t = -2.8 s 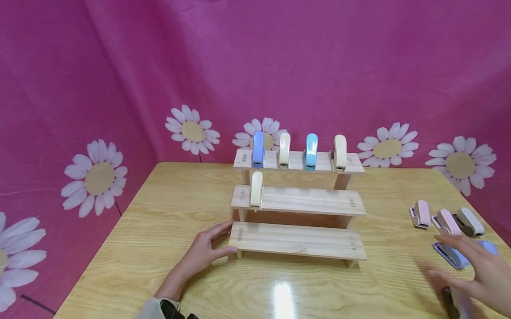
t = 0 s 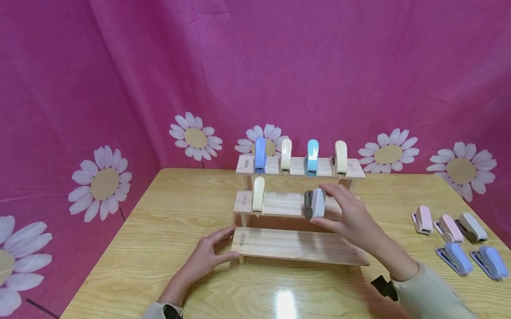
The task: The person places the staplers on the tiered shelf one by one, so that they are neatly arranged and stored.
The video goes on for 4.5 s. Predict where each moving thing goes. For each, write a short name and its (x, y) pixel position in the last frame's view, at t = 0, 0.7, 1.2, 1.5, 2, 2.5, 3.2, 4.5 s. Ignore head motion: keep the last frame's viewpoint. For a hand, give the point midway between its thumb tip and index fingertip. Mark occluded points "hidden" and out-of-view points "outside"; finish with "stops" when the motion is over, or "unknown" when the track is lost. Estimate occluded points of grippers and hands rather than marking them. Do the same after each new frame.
white and gray stapler: (315, 204) (287, 198) stops
pink stapler: (423, 220) (423, 220) (423, 220) (423, 220) (423, 220) (423, 220) (422, 218) (391, 201)
right hand: (316, 202) (288, 194) (284, 193) (288, 192) (348, 186) (401, 194) (421, 214) (393, 202)

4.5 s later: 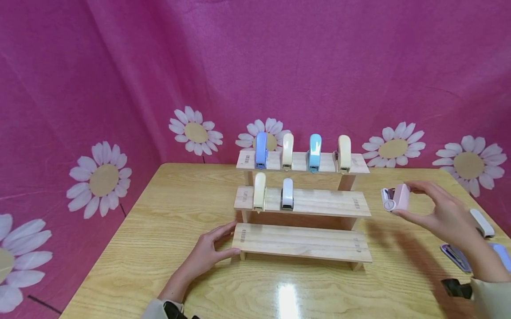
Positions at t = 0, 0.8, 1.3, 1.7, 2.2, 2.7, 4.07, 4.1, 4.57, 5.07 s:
pink stapler: (396, 198) (346, 194) (322, 196) (317, 195) stops
periwinkle blue stapler: (456, 257) (456, 257) (456, 257) (456, 257) (456, 257) (456, 257) (456, 257) (456, 257) (461, 254) (454, 246)
right hand: (398, 198) (350, 191) (323, 193) (316, 191) (314, 192) (342, 192) (445, 245) (445, 245) (451, 249) (447, 245)

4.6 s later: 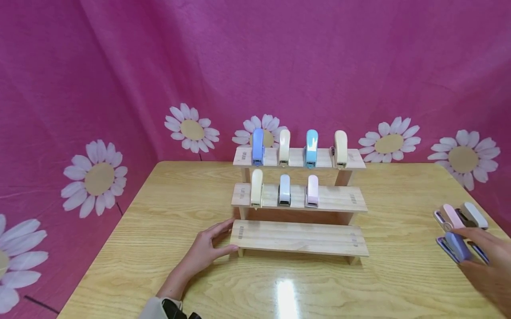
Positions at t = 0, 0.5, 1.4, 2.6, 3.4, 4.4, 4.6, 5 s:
periwinkle blue stapler: (455, 247) (448, 239) (396, 201) (342, 194) stops
right hand: (446, 242) (441, 238) (394, 200) (343, 192) (371, 191) (446, 212) (447, 214) (444, 218)

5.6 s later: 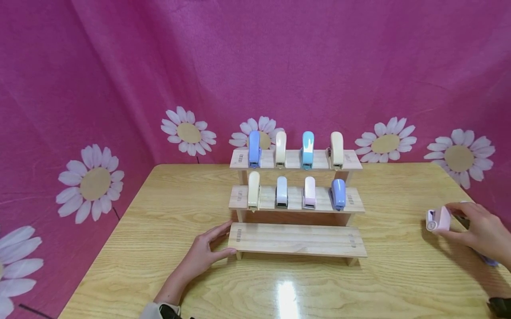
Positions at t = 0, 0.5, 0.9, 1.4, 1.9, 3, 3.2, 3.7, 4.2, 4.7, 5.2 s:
pink stapler: (438, 220) (409, 215) (375, 215) (318, 220) (276, 231) (258, 233) stops
right hand: (434, 220) (408, 216) (379, 213) (322, 218) (277, 227) (258, 229) (257, 229) (271, 227) (345, 216) (426, 217) (470, 230)

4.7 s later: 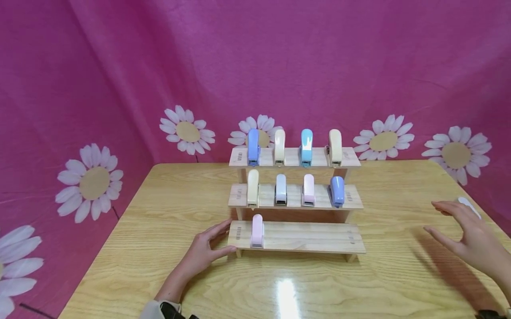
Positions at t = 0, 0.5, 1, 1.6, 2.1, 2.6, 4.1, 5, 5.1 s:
periwinkle blue stapler: (482, 245) (482, 245) (486, 245) (472, 239) (437, 228) (389, 224) (297, 232) (292, 233) (292, 233)
right hand: (423, 213) (467, 226) (467, 236) (468, 236) (432, 228) (393, 222) (297, 229) (296, 227) (304, 225)

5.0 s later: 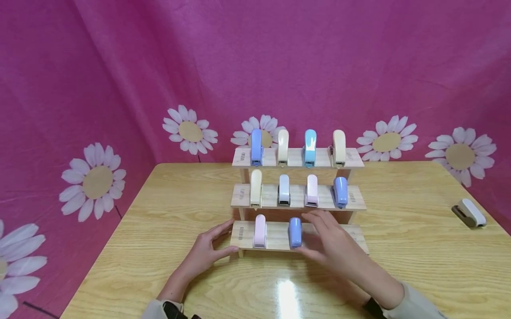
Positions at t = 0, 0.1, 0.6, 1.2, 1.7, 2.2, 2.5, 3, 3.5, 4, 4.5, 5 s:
white and gray stapler: (469, 213) (469, 213) (469, 213) (469, 213) (469, 213) (470, 211) (471, 212) (475, 217) (454, 212) (429, 206) (393, 213) (354, 229)
right hand: (299, 228) (307, 225) (382, 203) (451, 197) (458, 203) (462, 208) (464, 208) (463, 218) unknown

